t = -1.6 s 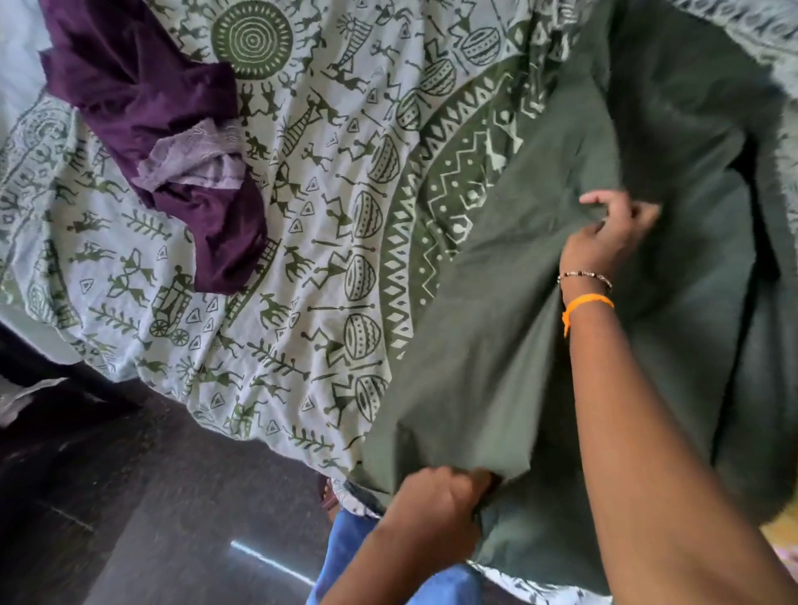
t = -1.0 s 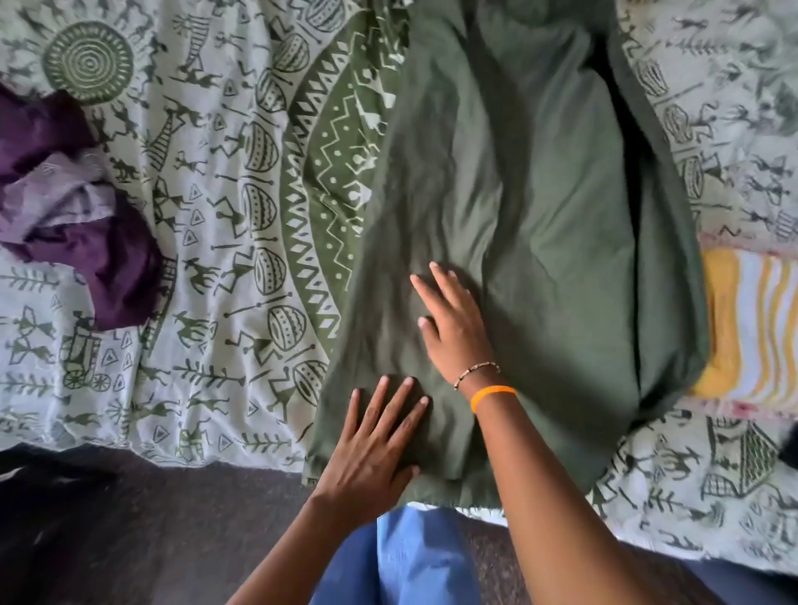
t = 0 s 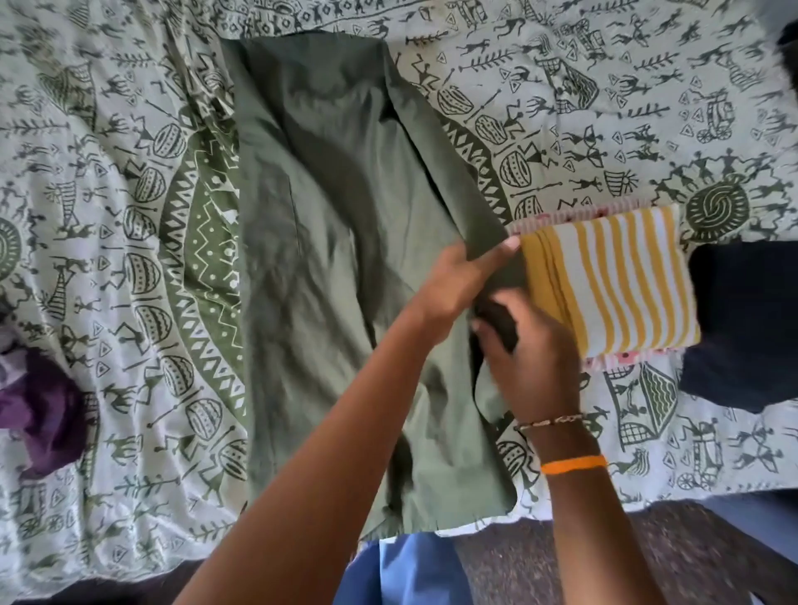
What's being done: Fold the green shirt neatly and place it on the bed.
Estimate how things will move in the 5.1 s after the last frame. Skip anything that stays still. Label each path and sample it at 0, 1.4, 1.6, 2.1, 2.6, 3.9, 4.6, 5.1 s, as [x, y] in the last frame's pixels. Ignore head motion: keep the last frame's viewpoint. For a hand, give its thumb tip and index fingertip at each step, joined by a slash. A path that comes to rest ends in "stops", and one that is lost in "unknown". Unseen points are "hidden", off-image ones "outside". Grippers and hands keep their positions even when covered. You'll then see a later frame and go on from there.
green button-up shirt: [362, 274] [366, 284] [366, 290] [369, 312] [367, 312] [356, 239] [386, 236] [378, 248]
left hand: [511, 247]/[511, 256] [364, 437]/[377, 418] [365, 460]/[363, 441] [444, 524]/[459, 442] [411, 418]/[431, 397] [436, 113]/[410, 120] [383, 114]/[379, 89] [435, 147]/[431, 112]
right hand: [481, 316]/[486, 298] [402, 443]/[430, 372] [405, 496]/[407, 478] [474, 440]/[490, 437] [495, 425]/[487, 412] [439, 196]/[445, 200] [410, 196]/[416, 162] [412, 248]/[423, 217]

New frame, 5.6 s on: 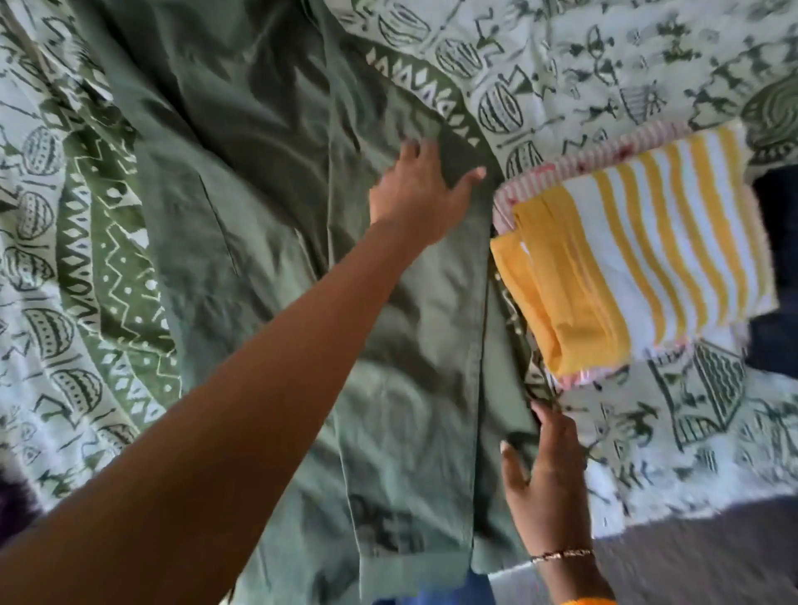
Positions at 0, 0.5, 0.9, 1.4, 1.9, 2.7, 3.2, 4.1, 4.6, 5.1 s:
green button-up shirt: [324, 274] [308, 298] [329, 320] [303, 340] [278, 305] [301, 360] [250, 223] [268, 189] [293, 210] [268, 248]
left hand: [479, 168]/[430, 147] [451, 202]/[436, 199] [333, 216]/[329, 208] [373, 239]/[362, 184] [362, 272]/[347, 227] [264, 580]/[250, 557] [95, 253]/[152, 245] [149, 147]/[131, 117] [169, 90]/[145, 75] [169, 308]/[187, 297]
right hand: [502, 450]/[533, 409] [467, 577]/[460, 464] [408, 589]/[409, 471] [372, 428]/[394, 362] [363, 426]/[375, 370] [439, 530]/[459, 476] [399, 212]/[376, 221] [327, 71]/[311, 50] [298, 23]/[300, 18] [377, 220]/[362, 202]

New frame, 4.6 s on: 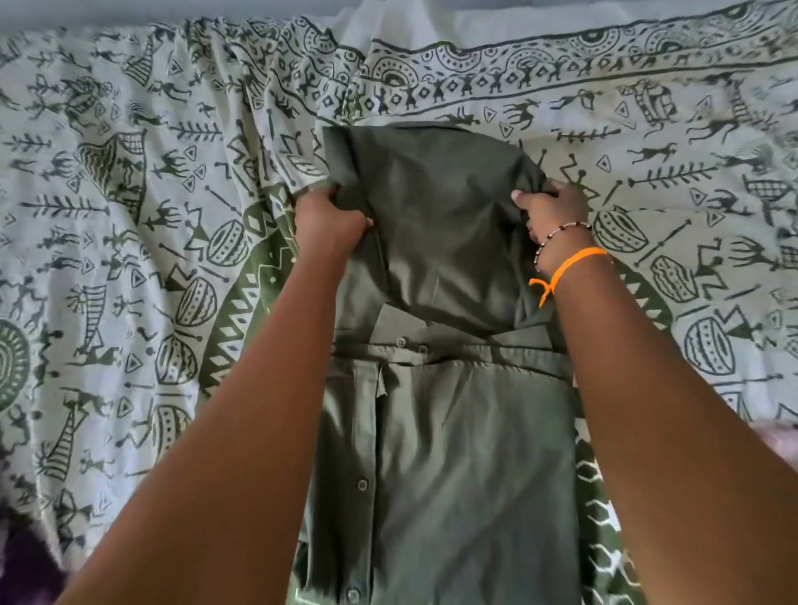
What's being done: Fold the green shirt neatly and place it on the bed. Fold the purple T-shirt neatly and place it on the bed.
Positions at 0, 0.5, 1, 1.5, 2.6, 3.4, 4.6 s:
green button-up shirt: [443, 362] [460, 475] [452, 483] [441, 524] [435, 473] [462, 509] [719, 401]
left hand: [366, 220]/[344, 197] [323, 484]/[349, 482] [357, 494]/[346, 471] [333, 511]/[318, 490] [393, 408]/[383, 353] [340, 481]/[334, 482] [337, 524]/[350, 519]
right hand: [508, 192]/[518, 196] [597, 482]/[588, 460] [566, 479]/[576, 472] [524, 589]/[541, 573] [453, 417]/[468, 362] [573, 482]/[588, 453] [495, 475]/[472, 457]

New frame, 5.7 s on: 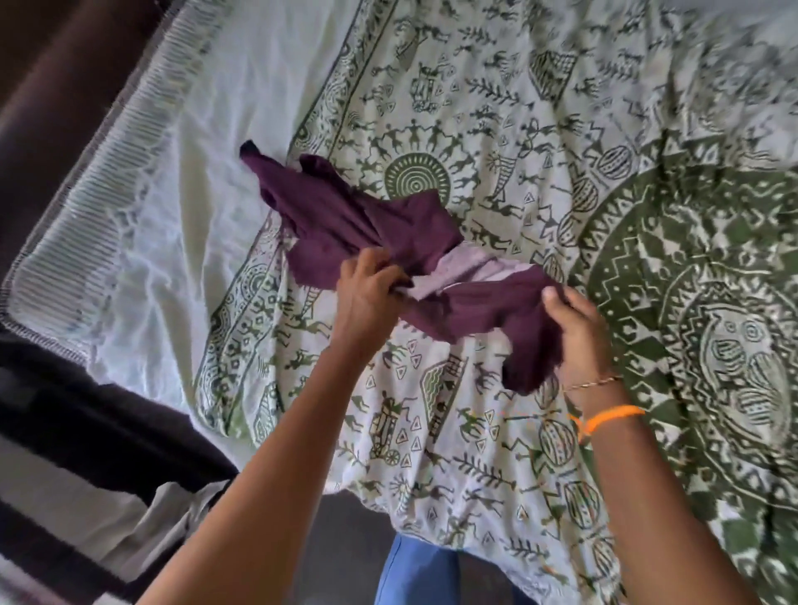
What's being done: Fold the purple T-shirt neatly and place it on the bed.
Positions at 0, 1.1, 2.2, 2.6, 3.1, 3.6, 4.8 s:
purple T-shirt with tree print: [418, 262] outside outside outside outside hidden [619, 319]
left hand: [397, 291]/[401, 281] outside outside unknown
right hand: [534, 290]/[519, 290] outside unknown

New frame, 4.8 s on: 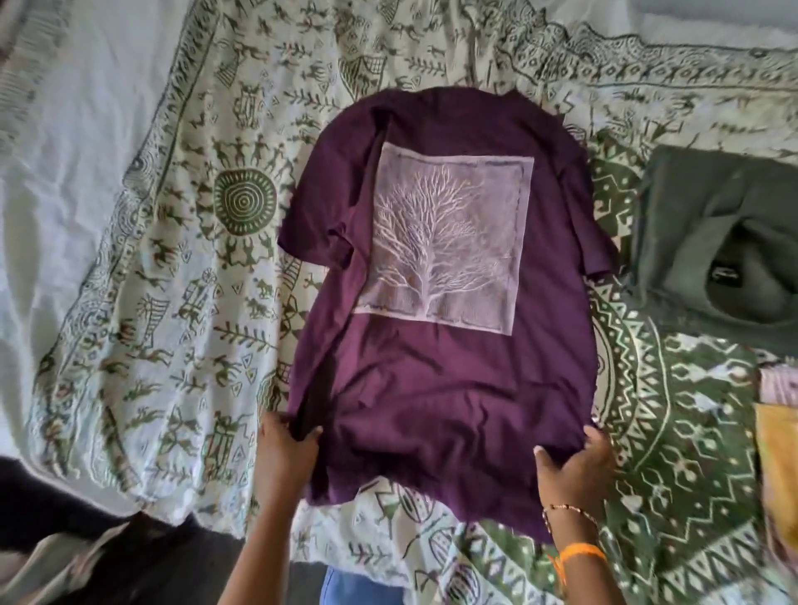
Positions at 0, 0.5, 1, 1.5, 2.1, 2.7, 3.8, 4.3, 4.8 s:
purple T-shirt with tree print: [449, 306] [444, 323] [435, 309] [422, 281] [454, 295] [462, 281] [462, 296] [460, 319] [461, 312]
left hand: [319, 432]/[293, 426] [305, 465]/[286, 449] [321, 419]/[294, 362] [295, 358]/[293, 352] [387, 435]/[386, 400] [374, 245]/[360, 235] [380, 471]/[347, 435] [405, 509]/[370, 534] [394, 406]/[399, 371]
right hand: [538, 454]/[584, 434] [543, 456]/[586, 419] [320, 305]/[313, 274] [297, 205]/[307, 173] [495, 198]/[522, 183] [402, 100]/[418, 87] [386, 350]/[403, 347] [411, 369]/[422, 348] [535, 371]/[542, 350]

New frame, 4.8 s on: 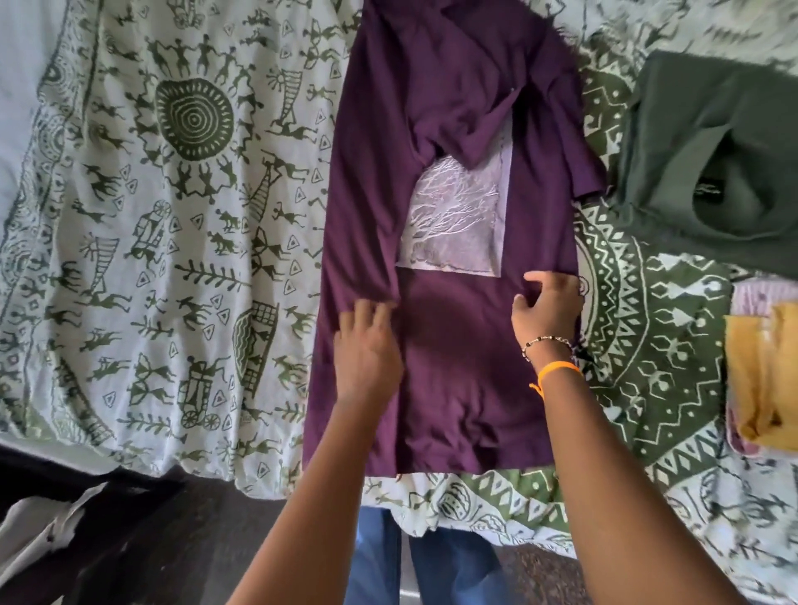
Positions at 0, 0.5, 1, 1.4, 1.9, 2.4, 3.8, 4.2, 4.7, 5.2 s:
purple T-shirt with tree print: [449, 237] [463, 247] [471, 210] [457, 206] [463, 191] [451, 181] [450, 196] [461, 174] [439, 164] [438, 208]
left hand: [383, 337]/[386, 302] [502, 196]/[522, 174] [447, 72]/[498, 104] [511, 104]/[497, 41] [522, 4]/[513, 25] [485, 87]/[467, 97] [490, 167]/[481, 82] [521, 108]/[526, 80] [387, 17]/[433, 52] [439, 148]/[430, 137]
right hand: [524, 295]/[530, 275] [572, 169]/[612, 155] [509, 189]/[471, 173] [528, 201]/[541, 161] [530, 184]/[527, 165] [533, 204]/[554, 187] [600, 55]/[575, 65] [633, 27]/[605, 20] [470, 56]/[470, 39] [499, 318]/[518, 275]

